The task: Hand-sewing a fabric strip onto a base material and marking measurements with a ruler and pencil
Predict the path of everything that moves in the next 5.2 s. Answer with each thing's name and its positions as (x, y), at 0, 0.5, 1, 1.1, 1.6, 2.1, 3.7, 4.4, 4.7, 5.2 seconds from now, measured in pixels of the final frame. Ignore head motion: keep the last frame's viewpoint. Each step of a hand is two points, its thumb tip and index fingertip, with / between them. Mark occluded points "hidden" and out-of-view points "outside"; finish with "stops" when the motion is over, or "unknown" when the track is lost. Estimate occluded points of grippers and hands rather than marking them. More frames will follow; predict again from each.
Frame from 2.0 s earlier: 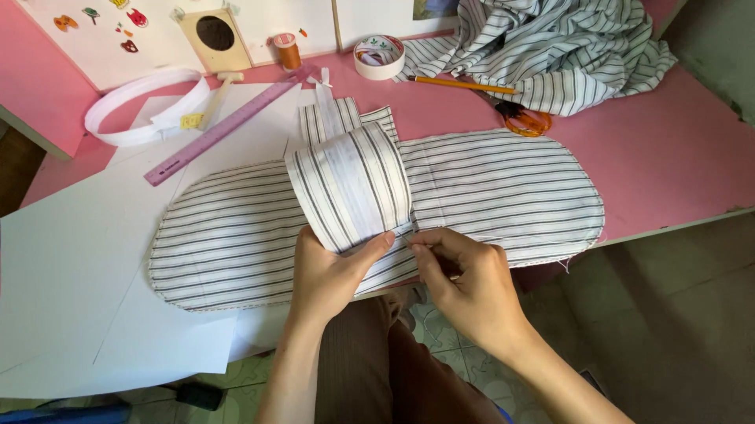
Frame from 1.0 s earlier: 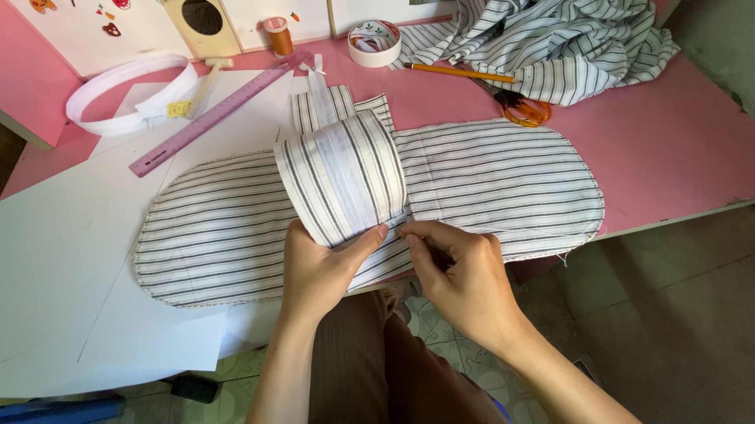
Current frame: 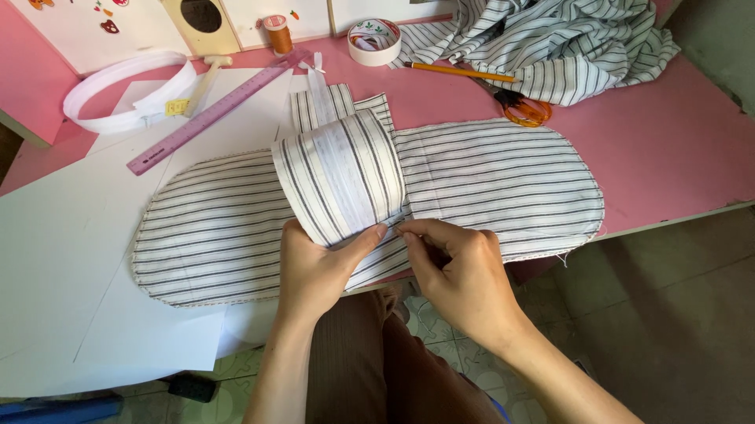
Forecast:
sewing needle with white thread: (394, 228) (394, 229) (391, 232) (391, 226) (424, 227) (421, 235) hidden (398, 232) stops
left hand: (383, 230)/(364, 201) (369, 235)/(370, 232) (381, 226)/(374, 211) (380, 230)/(375, 213) (390, 235)/(363, 193) (393, 240)/(370, 195) (388, 231)/(378, 200) (387, 219)/(379, 207) (384, 216)/(377, 213) (385, 217)/(377, 225)
right hand: (418, 239)/(398, 236) (413, 237)/(404, 243) (408, 238)/(398, 252) (408, 235)/(400, 249) (468, 159)/(448, 175) (411, 229)/(392, 217) unknown

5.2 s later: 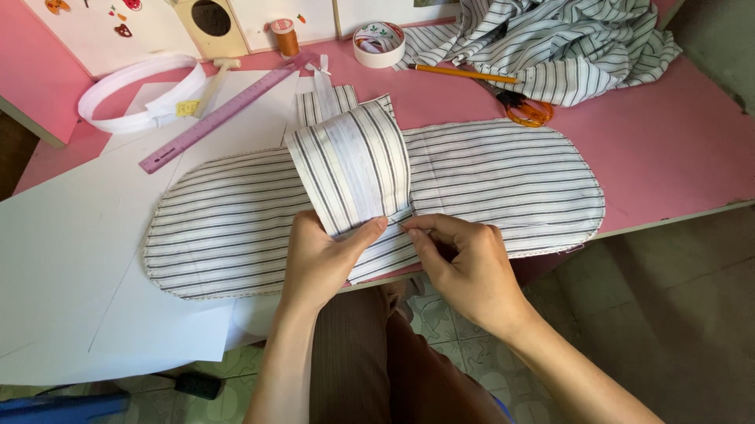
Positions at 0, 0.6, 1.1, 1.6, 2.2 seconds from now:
sewing needle with white thread: (400, 225) (397, 220) (386, 222) (382, 210) (439, 174)
left hand: (390, 212)/(382, 220) (382, 222)/(378, 218) (371, 222)/(368, 236) (376, 210)/(370, 210) (383, 216)/(380, 200)
right hand: (420, 239)/(405, 233) (412, 234)/(404, 238) (399, 226)/(395, 221) (390, 211)/(385, 211) (469, 165)/(469, 162)

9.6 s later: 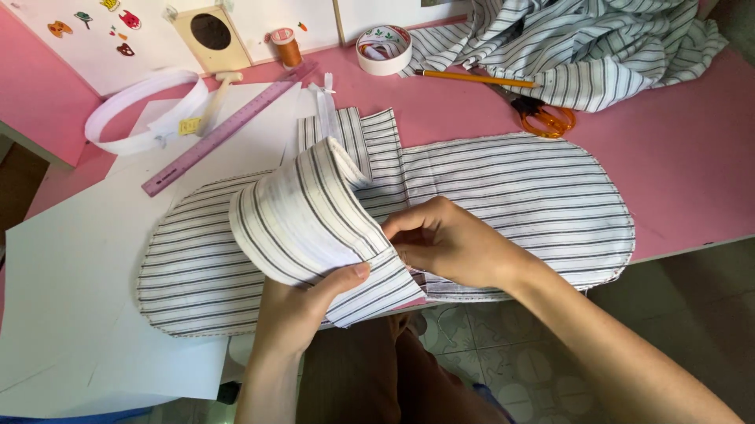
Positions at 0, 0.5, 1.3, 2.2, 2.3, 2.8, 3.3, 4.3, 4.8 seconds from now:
striped fabric strip with zipper: (307, 220) (313, 213) (314, 209) (324, 208) (320, 211) (303, 227) (306, 227) (324, 225) (330, 227)
sewing needle with white thread: (395, 251) (396, 243) (399, 250) (409, 253) (443, 238) (577, 159) (499, 194) hidden hidden
left hand: (367, 271)/(355, 237) (365, 278)/(345, 215) (365, 278)/(346, 216) (368, 274)/(339, 212) (364, 281)/(336, 215) (355, 289)/(345, 237) (356, 286)/(342, 237) (378, 285)/(354, 249) (377, 286)/(358, 255)
right hand: (389, 256)/(371, 260) (392, 247)/(361, 250) (391, 251)/(367, 255) (417, 257)/(390, 235) (457, 233)/(433, 217) (589, 138)/(585, 124) (495, 198)/(495, 180) outside unknown

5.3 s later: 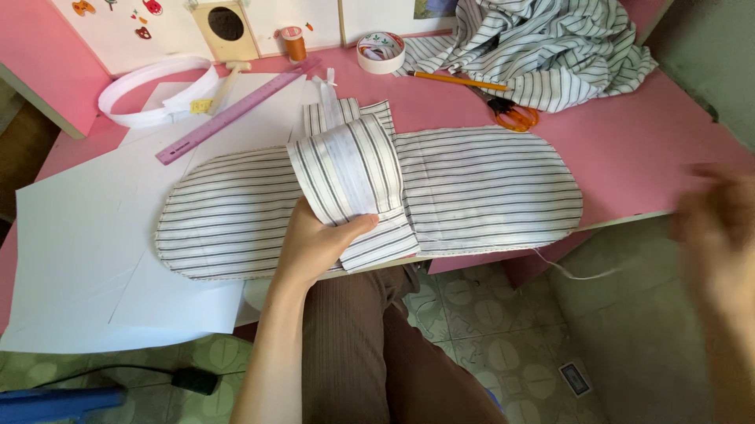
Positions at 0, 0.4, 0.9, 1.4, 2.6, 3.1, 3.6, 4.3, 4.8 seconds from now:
sewing needle with white thread: (590, 274) (394, 234) (388, 226) (384, 222) (378, 220) (384, 222) (435, 181) (473, 174) (402, 174)
left hand: (377, 221)/(367, 194) (373, 224)/(356, 187) (374, 222)/(360, 191) (379, 217)/(359, 213) (365, 222)/(343, 247) (379, 208)/(349, 233) (375, 231)/(363, 189) (372, 224)/(356, 179) (375, 223)/(356, 178)
right hand: (654, 197)/(650, 173) (407, 238)/(394, 242) (402, 230)/(389, 238) (400, 229)/(388, 233) (385, 227)/(391, 238) (394, 233)/(390, 242) (448, 160)/(435, 181) (486, 112)/(488, 117) (409, 169)/(404, 179)

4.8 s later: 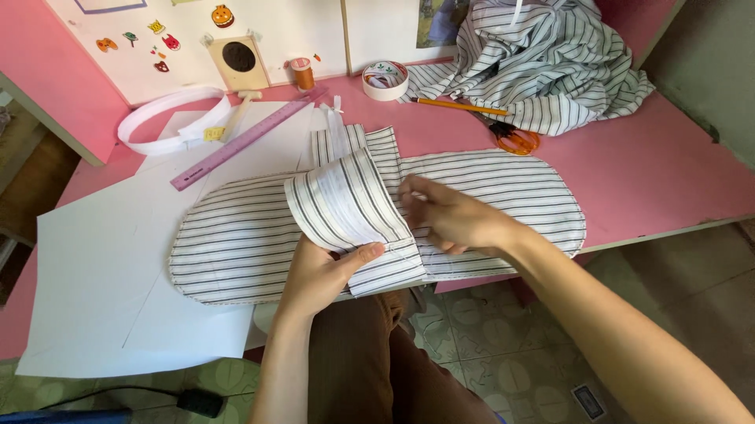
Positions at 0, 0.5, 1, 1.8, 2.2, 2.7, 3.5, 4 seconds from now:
sewing needle with white thread: (407, 200) (495, 174) (551, 154) (443, 179) (440, 214) (394, 249) (388, 247) (387, 248)
left hand: (381, 249)/(363, 205) (379, 253)/(363, 208) (382, 249)/(370, 209) (386, 241)/(376, 219) (380, 235)/(365, 251) (378, 237)/(348, 259) stops
right hand: (415, 196)/(409, 205) (508, 138)/(505, 139) (558, 128)/(567, 135) (437, 179)/(431, 180) (455, 217)/(442, 214) (406, 255)/(399, 256) (401, 252)/(396, 264) (399, 252)/(392, 261)

